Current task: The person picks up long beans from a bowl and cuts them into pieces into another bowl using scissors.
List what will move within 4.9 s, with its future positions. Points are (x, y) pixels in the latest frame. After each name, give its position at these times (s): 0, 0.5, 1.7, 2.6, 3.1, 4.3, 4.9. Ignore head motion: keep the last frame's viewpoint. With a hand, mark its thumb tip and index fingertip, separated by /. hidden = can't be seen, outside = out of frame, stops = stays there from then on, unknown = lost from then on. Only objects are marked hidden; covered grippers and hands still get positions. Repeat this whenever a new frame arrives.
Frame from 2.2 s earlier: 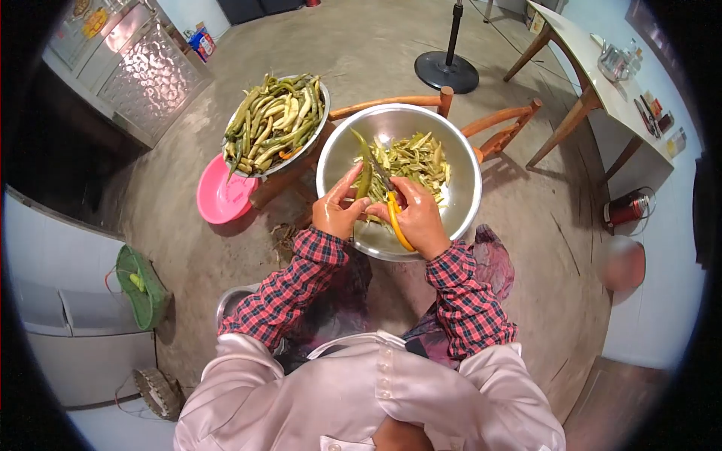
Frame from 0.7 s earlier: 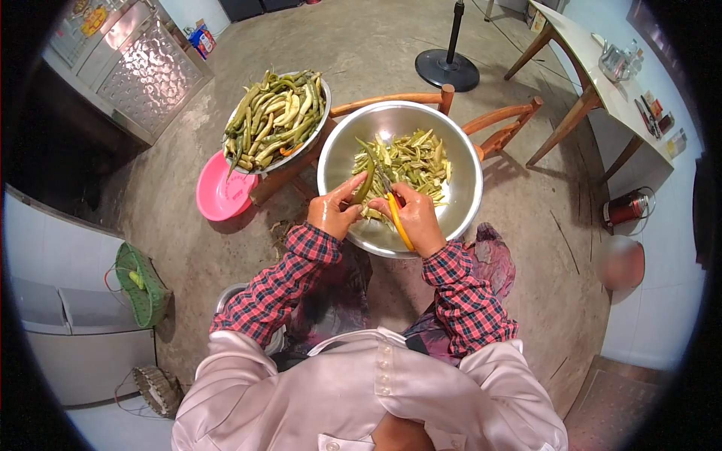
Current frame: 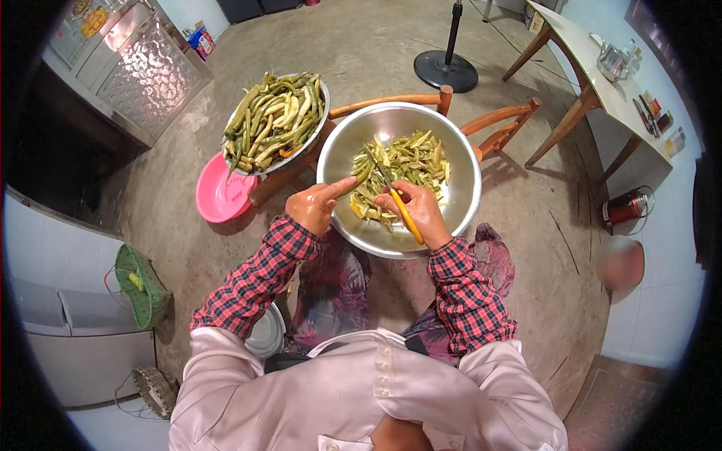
left hand: (332, 203)/(354, 181) (327, 200)/(345, 177) (358, 211)/(363, 178) (350, 200)/(358, 183) (357, 186)/(354, 172) (361, 187)/(359, 175) (368, 197)/(367, 184)
right hand: (376, 201)/(390, 201) (381, 198)/(395, 200) (377, 198)/(388, 201) (377, 201)/(386, 201) (369, 210)/(391, 187) (363, 216)/(385, 199) (373, 205)/(394, 194)

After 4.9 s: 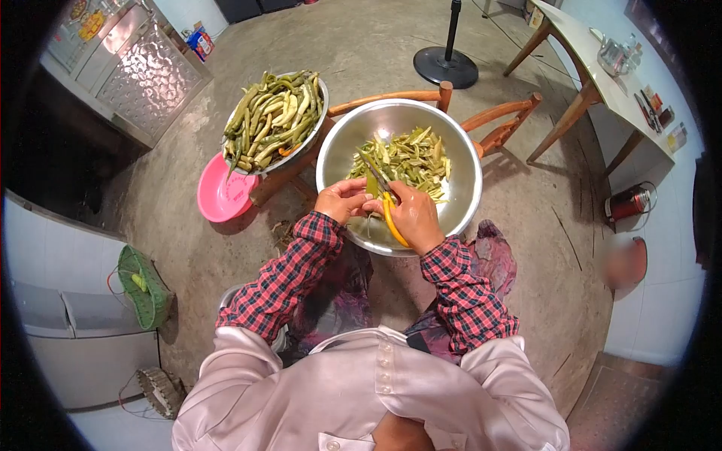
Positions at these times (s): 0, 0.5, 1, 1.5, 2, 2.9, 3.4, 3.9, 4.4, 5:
scissors with yellow and orange handles: (387, 197) (391, 202) (386, 204) (386, 204) (385, 203) (398, 195) (417, 187) (397, 198) (401, 192) (390, 198)
long green bean pod: (371, 180) (353, 171) (352, 169) (353, 168) (356, 168) (360, 182) (349, 188) (347, 176) (362, 173) (358, 159)
left hand: (367, 196)/(366, 183) (350, 184)/(349, 166) (353, 182)/(349, 166) (355, 180)/(351, 167) (359, 178)/(354, 168) (359, 190)/(361, 178) (345, 194)/(350, 182) (339, 178)/(342, 171) (350, 188)/(356, 182) (356, 177)/(354, 168)
right hand: (372, 204)/(393, 192) (371, 207)/(392, 200) (369, 212)/(389, 203) (368, 212)/(390, 207) (367, 210)/(386, 205) (380, 196)/(393, 198) (396, 181)/(413, 190) (378, 201)/(391, 202) (385, 190)/(397, 206) (371, 206)/(391, 194)

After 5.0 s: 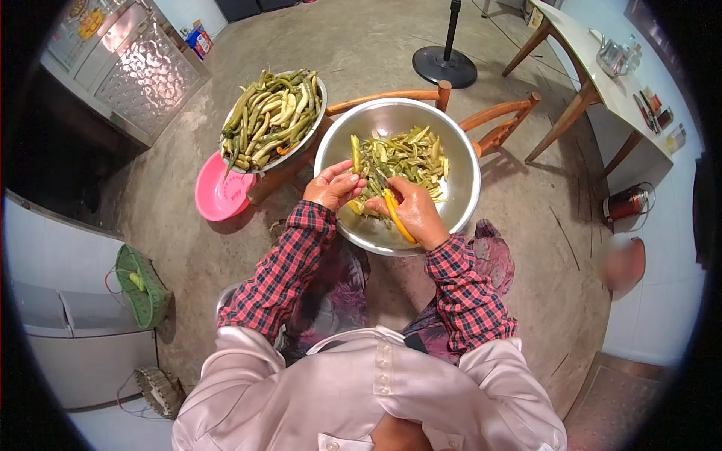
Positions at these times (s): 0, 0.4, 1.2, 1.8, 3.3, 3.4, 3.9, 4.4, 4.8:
long green bean pod: (357, 158) (351, 154) (349, 153) (354, 162) (339, 153) stops
left hand: (355, 176)/(352, 167) (357, 174)/(352, 169) (361, 175)/(355, 171) (364, 187)/(360, 182) (342, 172)/(337, 162) stops
right hand: (369, 205)/(389, 193) (364, 215)/(387, 185) (362, 214)/(385, 188) (363, 211)/(386, 193) (361, 217)/(384, 203) (361, 217)/(385, 201) unknown

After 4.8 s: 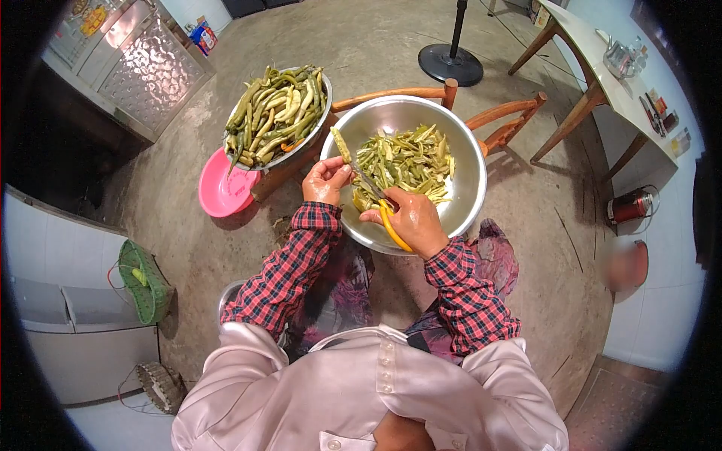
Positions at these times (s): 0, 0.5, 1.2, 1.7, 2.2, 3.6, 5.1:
scissors with yellow and orange handles: (382, 205) (385, 203) (384, 204) (384, 205) (387, 202) (402, 196) (387, 207)
long green bean pod: (342, 147) (347, 150) (345, 150) (345, 149) (347, 154) (355, 164) (341, 156)
left hand: (346, 166)/(343, 160) (350, 167)/(346, 161) (349, 168)/(346, 162) (349, 169)/(344, 163) (351, 169)/(347, 165) (346, 185)/(346, 177) (331, 173)/(332, 170)
right hand: (365, 218)/(390, 204) (368, 214)/(394, 203) (366, 217)/(393, 205) (367, 216)/(393, 207) (369, 216)/(397, 202) (385, 198)/(400, 203) (372, 214)/(382, 207)

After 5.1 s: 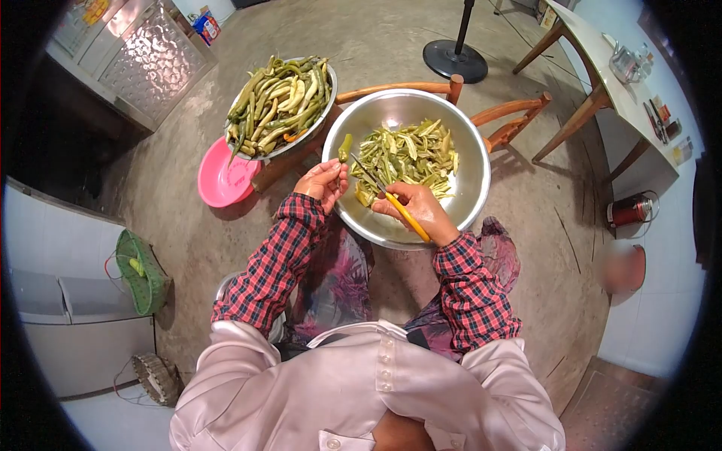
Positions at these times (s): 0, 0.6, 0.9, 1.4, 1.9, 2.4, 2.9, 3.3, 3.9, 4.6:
scissors with yellow and orange handles: (391, 200) (390, 201) (390, 199) (387, 200) (385, 199) (390, 199) (387, 199) (390, 199) (411, 191) (438, 181)
long green bean pod: (345, 148) (352, 151) (349, 151) (351, 155) (354, 153) (347, 158) (354, 161) (353, 160) (347, 152) (267, 185)
left hand: (335, 164)/(336, 161) (341, 165)/(343, 163) (341, 162)/(341, 162) (340, 159)/(337, 159) (346, 164)/(343, 163) (340, 159)/(338, 158) (347, 163)/(345, 162) (346, 164)/(343, 162) (332, 160)/(331, 160) (260, 189)/(258, 189)
right hand: (376, 206)/(386, 200) (371, 216)/(394, 197) (372, 215)/(396, 198) (368, 216)/(391, 198) (368, 216)/(392, 200) (370, 208)/(395, 196) (369, 211)/(394, 199) (373, 206)/(399, 204) (393, 187)/(411, 190) (419, 174)/(444, 174)

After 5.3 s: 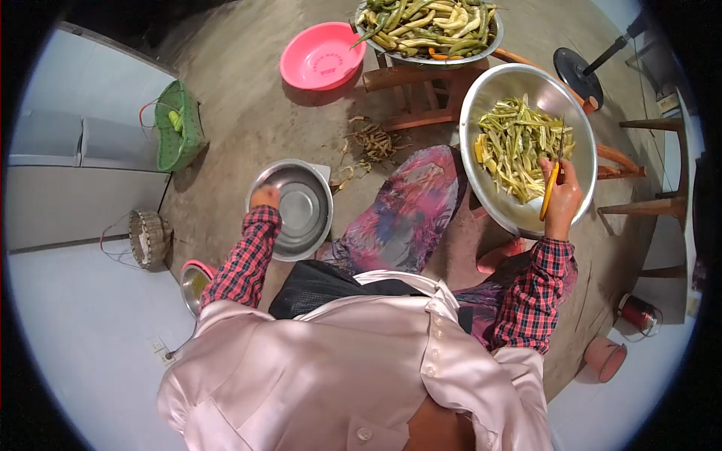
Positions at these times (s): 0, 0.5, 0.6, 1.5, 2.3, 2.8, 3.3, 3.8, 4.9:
scissors with yellow and orange handles: (554, 175) (552, 175) (553, 176) (556, 177) (555, 176) (558, 175) (561, 183) (544, 174) (534, 177)
plump green bean pod: hidden hidden hidden hidden (457, 12) (453, 11) (440, 24) (478, 51) (526, 125)
left hand: (277, 193)/(271, 192) (289, 217)/(287, 215) (284, 212)/(282, 211) (307, 83)/(312, 65) (469, 46)/(459, 32) (463, 18)/(455, 13) (430, 21)/(430, 11) (470, 64)/(463, 43) (517, 134)/(523, 112)
right hand: (545, 160)/(557, 162) (542, 161)/(558, 164) (543, 162)/(559, 164) (546, 168)/(562, 169) (545, 170)/(560, 169) (544, 169)/(565, 171) (582, 175)/(558, 184) (558, 164)/(538, 176) (522, 171)/(528, 171)

